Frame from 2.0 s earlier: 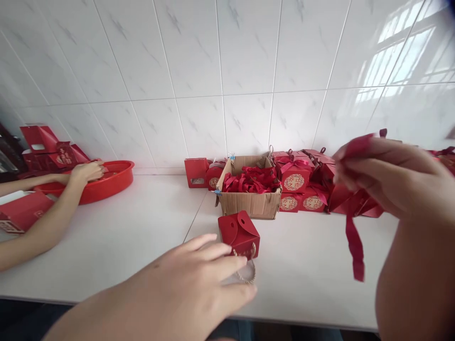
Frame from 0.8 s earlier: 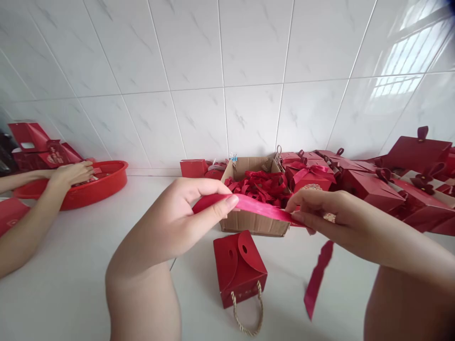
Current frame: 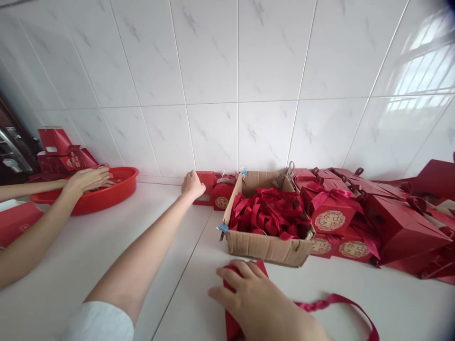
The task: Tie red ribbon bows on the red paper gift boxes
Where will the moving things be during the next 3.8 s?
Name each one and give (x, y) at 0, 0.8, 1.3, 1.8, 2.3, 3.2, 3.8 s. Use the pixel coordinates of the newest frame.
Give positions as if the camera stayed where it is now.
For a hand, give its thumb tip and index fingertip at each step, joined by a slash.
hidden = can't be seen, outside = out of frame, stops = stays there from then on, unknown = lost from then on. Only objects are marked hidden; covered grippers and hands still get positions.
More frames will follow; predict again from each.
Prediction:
red gift box with rope handle: (242, 294) (332, 318) (334, 337) stops
red gift box with window: (205, 188) (187, 195) (175, 305) outside (262, 340) outside outside
tan strap with gold stud: hidden hidden hidden hidden (282, 226) (286, 212) (281, 249)
left hand: (205, 185)/(197, 173) (173, 175)/(171, 175) (158, 265)/(184, 231) (213, 290)/(246, 301) (245, 292)/(261, 264) (265, 242)/(264, 224) (286, 254)/(280, 253)
right hand: (223, 340)/(210, 298) (297, 311)/(273, 277) (299, 265)/(278, 236) (278, 258)/(261, 237) (295, 223)/(290, 222) (331, 201)/(336, 195) (298, 257)/(285, 243)

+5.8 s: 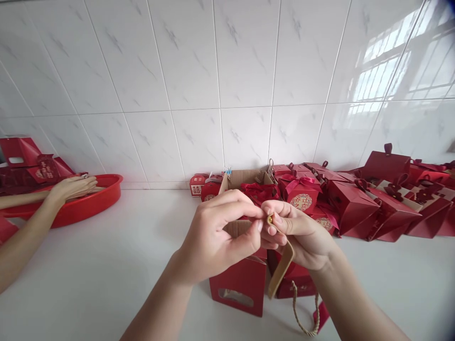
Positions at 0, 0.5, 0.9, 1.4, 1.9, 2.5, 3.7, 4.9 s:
red gift box with window: (239, 284) (239, 284) (239, 284) (239, 284) (239, 284) (239, 284) (235, 273) (291, 232)
tan strap with gold stud: (286, 256) (299, 256) (285, 241) (271, 233) (270, 239) (261, 212) (294, 265) (325, 221)
left hand: (258, 222)/(267, 228) (261, 218)/(271, 222) (258, 218)/(266, 220) (249, 213)/(250, 217) (250, 208)/(253, 216) (254, 211)/(260, 221) (212, 243)/(222, 249) (274, 212)/(280, 202)
right hand: (272, 218)/(271, 217) (278, 215)/(273, 208) (268, 207)/(264, 200) (260, 215)/(261, 209) (260, 208)/(257, 204) (271, 204)/(258, 206) (281, 242)/(284, 229) (325, 210)/(323, 210)

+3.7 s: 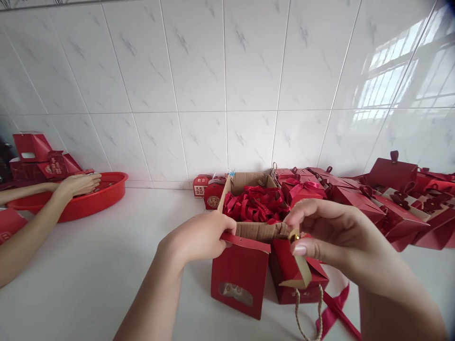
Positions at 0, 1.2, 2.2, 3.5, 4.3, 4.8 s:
red gift box with window: (240, 275) (298, 235) (300, 239) (301, 217) (304, 217) (281, 207)
tan strap with gold stud: (301, 267) (332, 225) hidden hidden hidden (316, 234)
left hand: (217, 243)/(226, 250) (279, 214)/(286, 205) (285, 219)/(292, 211) (289, 231)/(302, 222) (292, 232)/(304, 222) (289, 230)/(281, 240)
right hand: (289, 244)/(292, 232) (332, 214)/(330, 214) (299, 214)/(300, 209) (317, 233)/(313, 236) (311, 224)/(319, 205) (302, 186)/(303, 199)

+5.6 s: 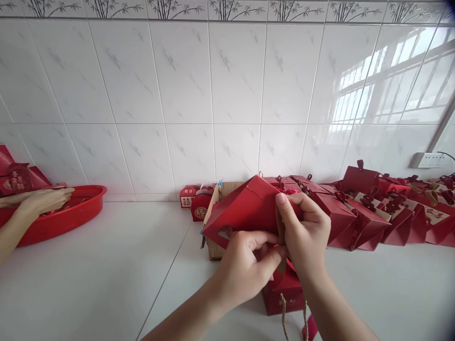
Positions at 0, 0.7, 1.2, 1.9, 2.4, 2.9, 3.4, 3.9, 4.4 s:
red gift box with window: (245, 214) (249, 274) (241, 250) (248, 247) (248, 247) (246, 231) (243, 224) (250, 228) (245, 222)
tan strap with gold stud: (281, 232) (211, 226) (224, 257) (232, 247) (234, 253) (252, 281) (252, 300) (242, 283) (243, 238)
left hand: (284, 248)/(287, 258) (192, 216)/(192, 211) (215, 246)/(230, 233) (242, 239)/(254, 235) (243, 245)/(259, 241) (240, 262)/(263, 252) (239, 260)/(259, 263) (243, 272)/(253, 219) (238, 240)/(245, 205)
right hand: (280, 196)/(282, 212) (251, 253)/(252, 253) (255, 265)/(246, 264) (257, 260)/(249, 259) (258, 262)/(252, 263) (268, 252)/(263, 252) (267, 261)/(256, 249) (272, 252)/(258, 260) (262, 237)/(259, 233)

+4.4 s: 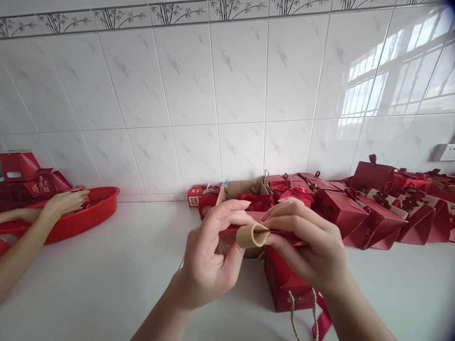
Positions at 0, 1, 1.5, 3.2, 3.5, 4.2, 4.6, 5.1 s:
red gift box with rope handle: (290, 282) (290, 282) (290, 282) (290, 282) (290, 282) (290, 282) (288, 277) (266, 280)
red gift box with window: (250, 220) (252, 213) (249, 225) outside (432, 235) stops
tan strap with gold stud: (249, 236) (247, 231) (246, 233) outside (449, 209) stops
left hand: (244, 238)/(249, 203) (244, 228)/(250, 211) (240, 232)/(248, 213) unknown
right hand: (268, 234)/(264, 231) (267, 223)/(261, 230) (263, 230)/(263, 229) outside (404, 256)/(422, 261) (412, 265)/(411, 262) (316, 260)/(312, 264) (285, 220)/(286, 229)

